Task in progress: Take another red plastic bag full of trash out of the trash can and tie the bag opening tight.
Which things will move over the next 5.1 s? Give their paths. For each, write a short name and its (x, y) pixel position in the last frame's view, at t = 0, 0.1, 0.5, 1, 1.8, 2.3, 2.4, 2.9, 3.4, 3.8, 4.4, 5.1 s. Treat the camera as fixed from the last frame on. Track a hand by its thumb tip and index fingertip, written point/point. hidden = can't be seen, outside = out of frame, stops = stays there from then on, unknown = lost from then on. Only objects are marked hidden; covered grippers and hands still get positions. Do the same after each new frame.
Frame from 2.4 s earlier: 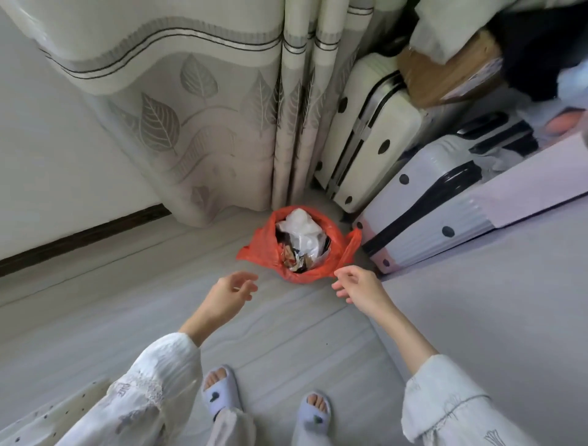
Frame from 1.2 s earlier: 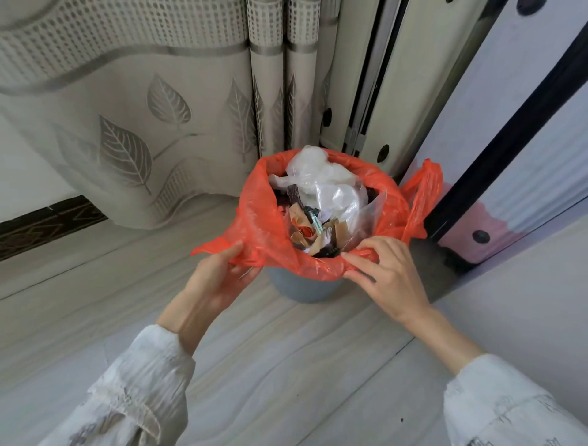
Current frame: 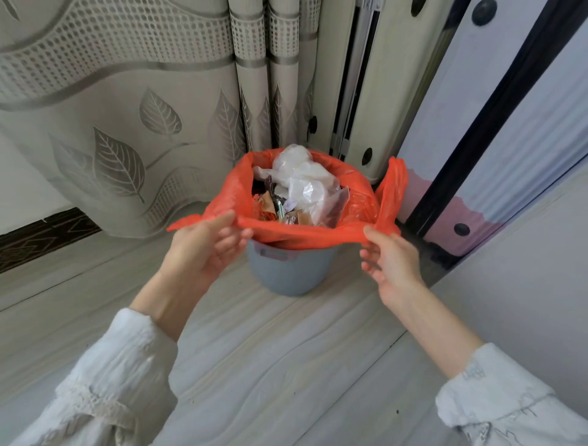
red plastic trash bag with mixed wrappers: (301, 202) (300, 202) (295, 204) (292, 196) (294, 179) (294, 190) (294, 197) (294, 208) (296, 217) (309, 185) (165, 140) (161, 369)
left hand: (237, 212)/(237, 217) (224, 185)/(227, 192) (188, 189)/(210, 207) (192, 102)/(190, 105) outside/(222, 4) (237, 26)/(202, 13) (254, 88)/(203, 63) (248, 114)/(258, 127) (263, 149)/(268, 153) (230, 75)/(245, 87) outside (62, 297)/(76, 309)
right hand: (362, 228)/(366, 231) (375, 205)/(372, 208) (370, 173)/(385, 192) (365, 68)/(357, 63) (336, 1)/outside (337, 38)/(369, 15) (318, 81)/(373, 43) (319, 98)/(305, 108) (299, 142)/(303, 146) (350, 36)/(348, 65) outside (153, 271)/(154, 281)

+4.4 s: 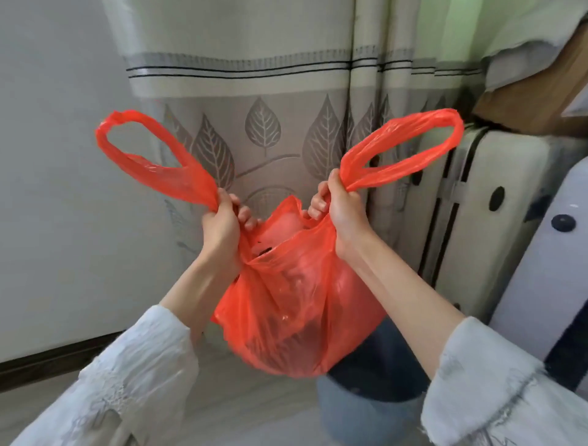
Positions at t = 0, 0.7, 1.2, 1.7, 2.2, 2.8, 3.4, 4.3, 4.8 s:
red plastic trash bag with mixed wrappers: (296, 303) outside outside outside outside outside outside outside outside
left hand: (224, 186)/(238, 202) (178, 409)/(185, 426) (206, 406)/(214, 423) (241, 423)/outside (224, 417)/(219, 431) (221, 396)/(245, 428) (186, 382)/(201, 383) (136, 422)/(162, 417) (190, 441)/(200, 436)
right hand: (330, 166)/(323, 192) (249, 403)/(250, 416) (275, 403)/(268, 420) (234, 404)/(231, 422) (249, 422)/(256, 434) (258, 391)/(254, 391) (262, 372)/(230, 388) (280, 411)/(289, 436) outside/(264, 435)

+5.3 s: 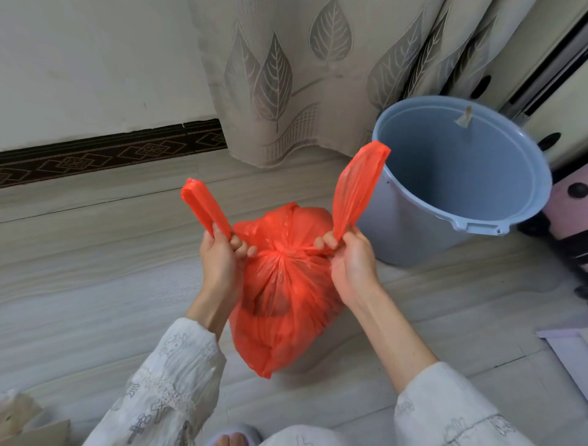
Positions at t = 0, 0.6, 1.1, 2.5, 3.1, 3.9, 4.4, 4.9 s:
red plastic trash bag with mixed wrappers: (285, 290) (292, 305) (283, 299) (296, 287) (299, 300) (289, 303) (295, 301) (299, 293)
left hand: (218, 220)/(228, 231) (256, 225)/(258, 226) (296, 181)/(298, 186) (294, 248)/(304, 243) (312, 253)/(309, 253) (291, 254)/(300, 233) (275, 254)/(275, 255) (261, 263)/(262, 263)
right hand: (337, 227)/(338, 230) (317, 228)/(318, 237) (276, 255)/(276, 261) (309, 240)/(311, 244) (316, 244)/(317, 239) (307, 253)/(301, 239) (317, 243)/(322, 244) (336, 249)/(343, 254)

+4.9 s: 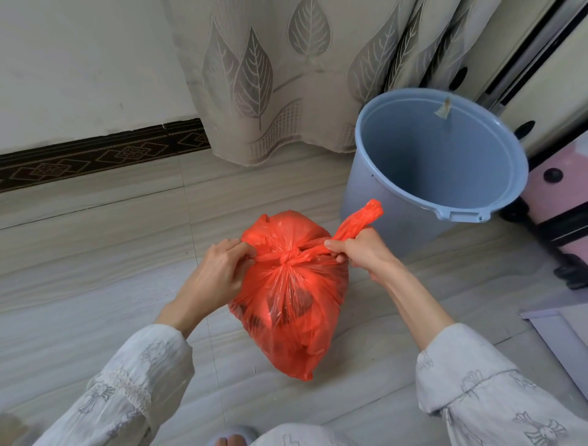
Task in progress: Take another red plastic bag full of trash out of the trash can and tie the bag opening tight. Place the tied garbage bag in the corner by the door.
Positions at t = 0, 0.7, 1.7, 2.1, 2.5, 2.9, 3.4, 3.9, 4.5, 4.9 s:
red plastic trash bag with mixed wrappers: (290, 290) (314, 286) hidden hidden hidden hidden hidden hidden hidden hidden
left hand: (250, 263)/(251, 262) (265, 179)/(256, 171) unknown
right hand: (325, 244)/(332, 248) (473, 104)/(467, 122) unknown

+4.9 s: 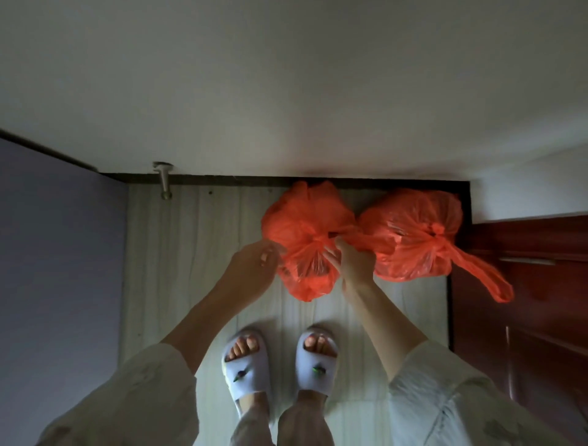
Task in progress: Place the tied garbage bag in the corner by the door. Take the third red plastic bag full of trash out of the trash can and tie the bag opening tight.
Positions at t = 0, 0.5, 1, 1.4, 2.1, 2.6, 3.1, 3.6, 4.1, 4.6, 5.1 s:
left hand: (277, 251)/(289, 256) (230, 318)/(251, 313) unknown
right hand: (333, 246)/(335, 240) (316, 304)/(305, 308) unknown

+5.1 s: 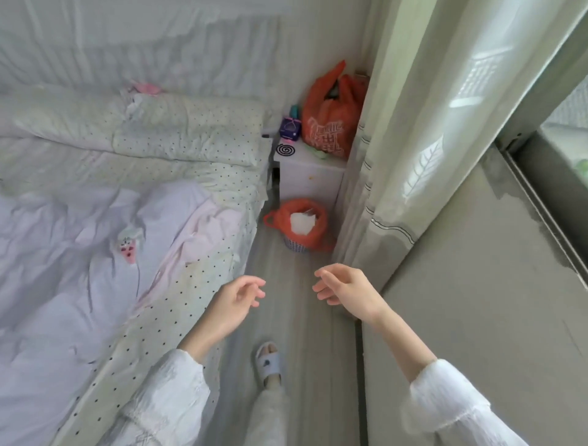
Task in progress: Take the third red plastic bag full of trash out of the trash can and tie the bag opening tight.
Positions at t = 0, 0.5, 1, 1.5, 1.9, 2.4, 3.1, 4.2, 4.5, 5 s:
left hand: (255, 284)/(268, 285) (276, 178)/(283, 175) (281, 215)/(286, 213) (286, 243)/(290, 232) (289, 233)/(293, 232) (295, 222)/(295, 222) (290, 224)/(290, 218) (283, 202)/(284, 201) (285, 195)/(285, 196) (292, 180)/(293, 179)
right hand: (324, 273)/(315, 277) (311, 176)/(306, 180) (309, 216)/(308, 216) (301, 239)/(300, 236) (311, 237)/(310, 232) (306, 240)/(309, 229) (320, 232)/(318, 241) (329, 204)/(326, 205) (328, 203)/(329, 204) (319, 183)/(319, 184)

